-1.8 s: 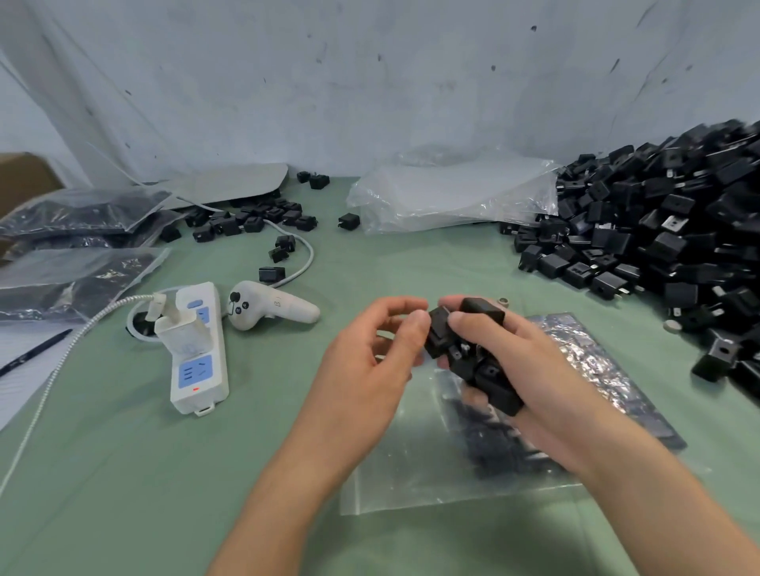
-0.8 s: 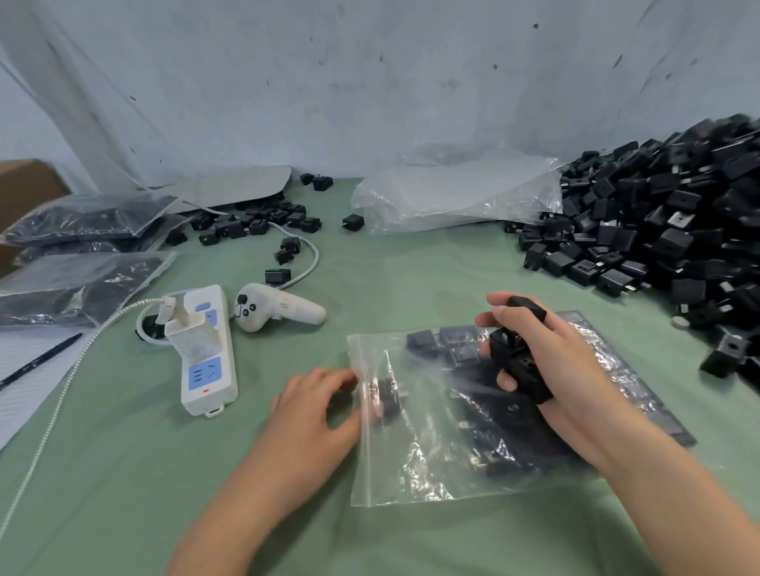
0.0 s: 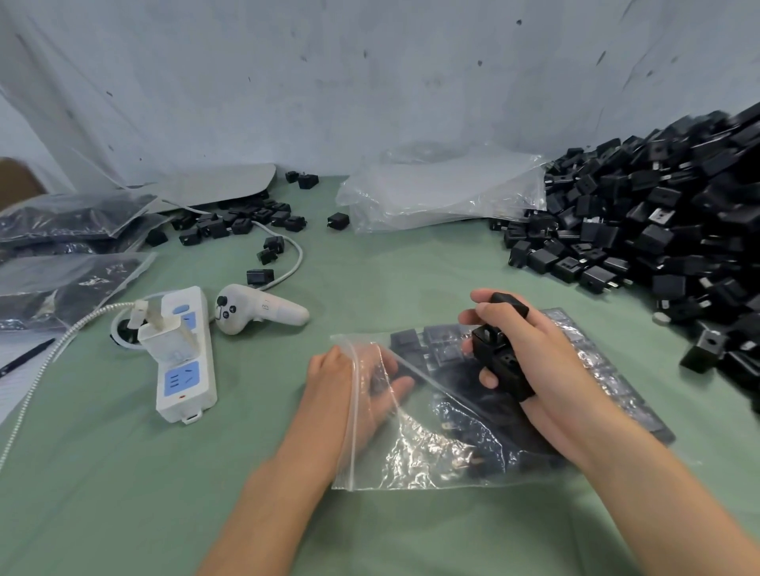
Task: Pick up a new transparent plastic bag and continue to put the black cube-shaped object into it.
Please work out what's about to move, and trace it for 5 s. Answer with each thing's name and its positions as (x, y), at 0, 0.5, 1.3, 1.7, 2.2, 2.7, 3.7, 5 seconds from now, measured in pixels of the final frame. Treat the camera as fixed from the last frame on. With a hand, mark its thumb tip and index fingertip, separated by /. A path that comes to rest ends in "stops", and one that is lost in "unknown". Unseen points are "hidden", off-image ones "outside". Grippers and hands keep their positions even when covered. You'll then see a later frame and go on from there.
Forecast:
handful of black chargers: (502, 349) (499, 345) (459, 360) (504, 349) (502, 360) (501, 364) (474, 402) hidden
black cube charger: (382, 374) (395, 365) (410, 369) stops
black cube charger: hidden hidden (356, 355) (333, 409) (393, 409) (393, 394) (420, 398) (420, 398)
black cube charger: hidden hidden hidden hidden hidden hidden (414, 372) (366, 431)
left hand: (417, 377)/(399, 375) (399, 377)/(393, 374) (357, 347)/(360, 320) (355, 400)/(357, 389) (396, 426)/(392, 389) (423, 413)/(385, 405) (410, 393)/(408, 354) (348, 423)/(378, 388)
right hand: (473, 312)/(465, 298) (470, 307)/(466, 291) (423, 370)/(403, 292) (479, 342)/(462, 292) (478, 349)/(455, 326) (476, 353)/(453, 337) (435, 322)/(414, 318) (502, 325)/(484, 319)

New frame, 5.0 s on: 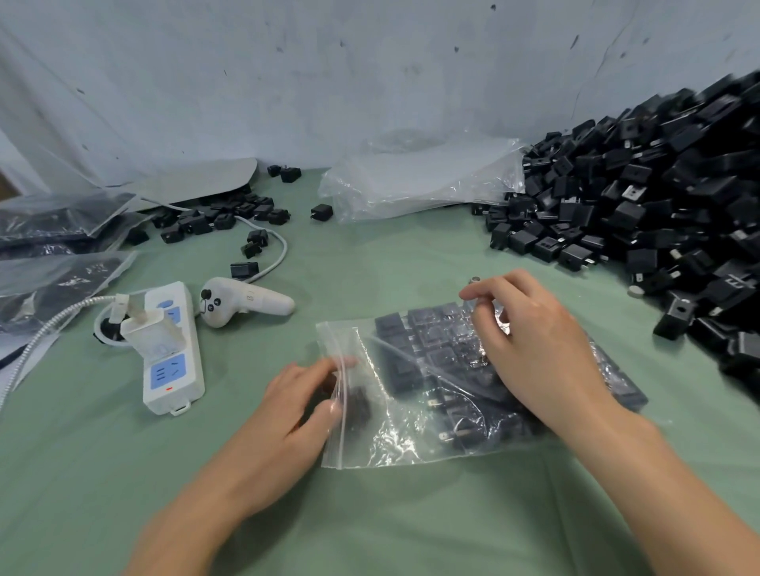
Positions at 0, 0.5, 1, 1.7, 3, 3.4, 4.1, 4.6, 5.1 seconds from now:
black cube charger: (350, 407) (372, 423) (377, 409) (406, 402) stops
black cube charger: hidden hidden hidden hidden (296, 371) (353, 433) (370, 453) (403, 442) (421, 438)
left hand: (333, 403)/(363, 369) (370, 426)/(364, 399) (387, 440)/(372, 381) (396, 422)/(385, 388) (299, 371)/(290, 356) (350, 433)/(348, 421) (343, 421)/(333, 366) (376, 439)/(375, 385) (347, 416)/(363, 396)
right hand: (481, 301)/(464, 297) (486, 303)/(469, 298) (486, 301)/(468, 295) (483, 302)/(465, 297) (415, 290)/(394, 274) (449, 315)/(430, 294) (479, 317)/(461, 295) (478, 321)/(462, 301) (479, 322)/(462, 305)

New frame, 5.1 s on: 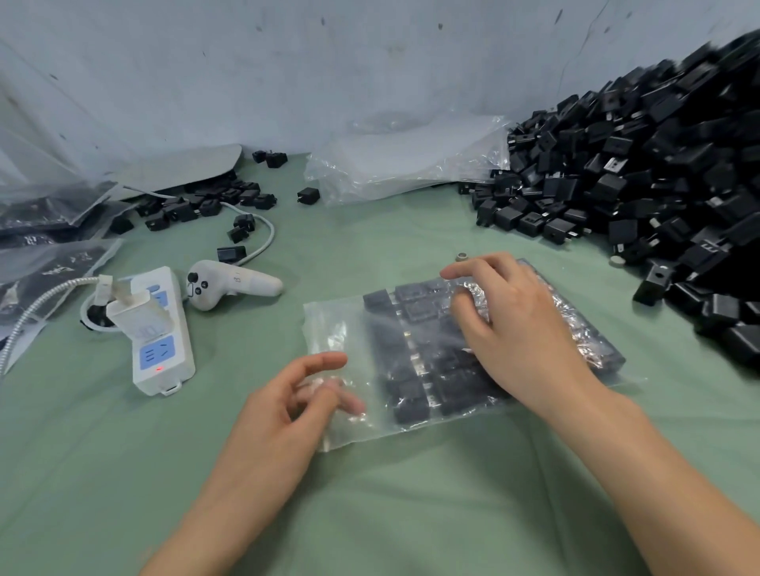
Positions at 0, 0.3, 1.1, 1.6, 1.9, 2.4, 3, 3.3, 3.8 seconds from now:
handful of black chargers: hidden hidden hidden hidden hidden (552, 230) (547, 220) (550, 174) (509, 177)
left hand: (335, 386)/(351, 366) (308, 370)/(319, 368) (573, 241)/(524, 188) (593, 236)/(555, 201) (597, 246)/(558, 211) (602, 245)/(576, 221) (598, 237)/(564, 212) (568, 134)/(570, 160) (492, 109)/(532, 133)
right hand: (462, 291)/(446, 276) (464, 297)/(444, 288) (612, 237)/(595, 221) (621, 224)/(603, 208) (629, 216)/(635, 191) (685, 220)/(691, 199) (687, 215)/(692, 194) (671, 210)/(673, 189) (560, 197)/(524, 182)

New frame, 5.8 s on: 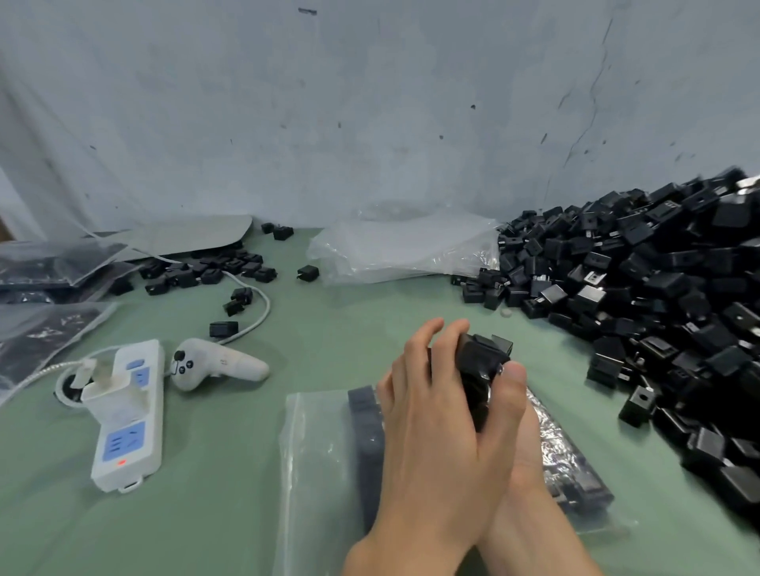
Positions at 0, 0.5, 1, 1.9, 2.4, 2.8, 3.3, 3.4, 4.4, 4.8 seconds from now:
handful of black chargers: (479, 371) (434, 388) (400, 401) (450, 397) (457, 386) (456, 384) (454, 389) (454, 389) (442, 391) (454, 391)
black cube charger: hidden (370, 310) (295, 315) (307, 455) (325, 430) (333, 405) stops
black cube charger: hidden hidden hidden hidden hidden hidden hidden hidden (270, 391) (272, 456)
left hand: (521, 381)/(480, 316) (406, 306)/(371, 272) (299, 307)/(312, 300) (309, 480)/(293, 467) (327, 435)/(275, 372) (337, 416)/(303, 368) (331, 416)/(303, 370) (314, 422)/(292, 369) (285, 382)/(279, 359) (274, 447)/(267, 428)

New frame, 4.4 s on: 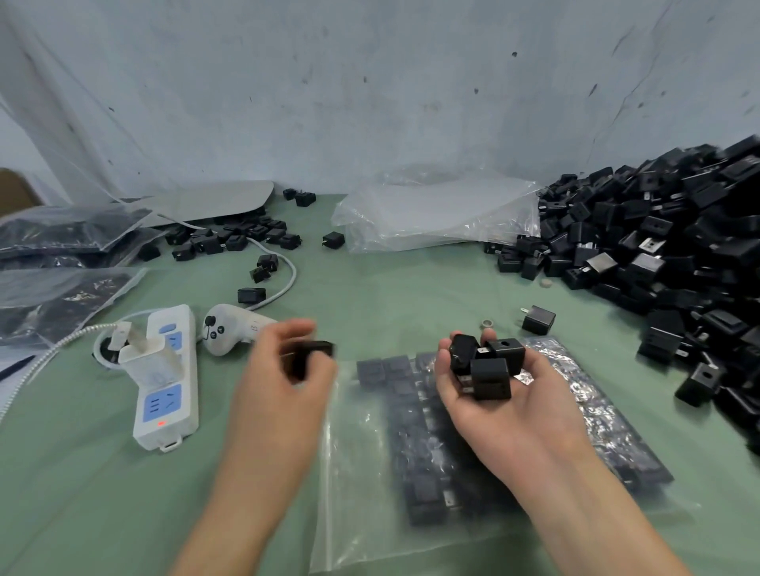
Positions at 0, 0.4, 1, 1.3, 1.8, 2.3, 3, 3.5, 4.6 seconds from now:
handful of black chargers: (486, 363) (498, 363) (500, 365) (498, 368) (495, 364) (433, 378) (483, 374) (489, 379) (458, 378)
black cube charger: (310, 359) (310, 423) (355, 422) (353, 406) (373, 398) stops
black cube charger: hidden hidden hidden (474, 355) (472, 352) (398, 377) (318, 437) (346, 445) (379, 432)
left hand: (322, 350)/(315, 326) (309, 414)/(302, 395) (357, 427)/(351, 414) (369, 412)/(351, 393) (278, 371)/(293, 361) (417, 391)/(403, 364) (318, 436)/(321, 421) (343, 456)/(323, 374) (309, 389)/(314, 355)
right hand: (505, 337)/(488, 327) (515, 339)/(498, 326) (516, 342)/(498, 329) (515, 342)/(496, 331) (512, 339)/(493, 328) (439, 344)/(417, 339) (483, 339)/(459, 335) (485, 343)/(465, 340) (437, 352)/(426, 333)

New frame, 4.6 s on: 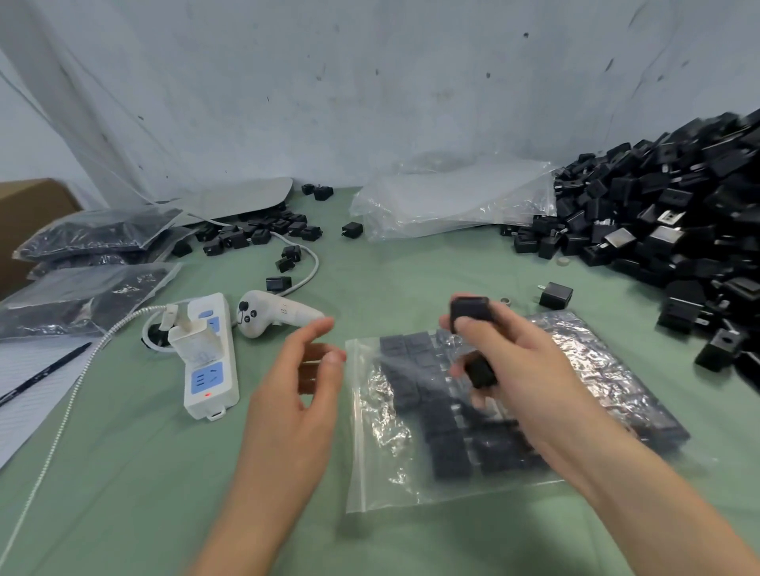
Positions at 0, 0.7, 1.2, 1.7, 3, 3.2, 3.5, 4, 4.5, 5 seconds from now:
black cube charger: (470, 314) (295, 355) (302, 390) (362, 436) (405, 427) stops
black cube charger: (480, 371) (496, 343) (502, 330) (509, 322) (388, 364) (379, 388) (327, 410) (340, 454) (338, 439) (364, 468)
left hand: (339, 355)/(343, 324) (324, 348)/(304, 347) (317, 382)/(316, 372) (386, 465)/(381, 412) (350, 353)/(397, 357) (350, 367)/(392, 380) (326, 422)/(331, 395) (335, 442)/(344, 446) (327, 397)/(309, 437) (347, 479)/(371, 452)
right hand: (456, 321)/(445, 305) (457, 322)/(443, 307) (492, 313)/(485, 307) (497, 308)/(498, 290) (377, 395)/(371, 347) (380, 412)/(363, 386) (424, 367)/(392, 342) (451, 354)/(421, 340) (445, 372)/(414, 362) (451, 378)/(424, 366)

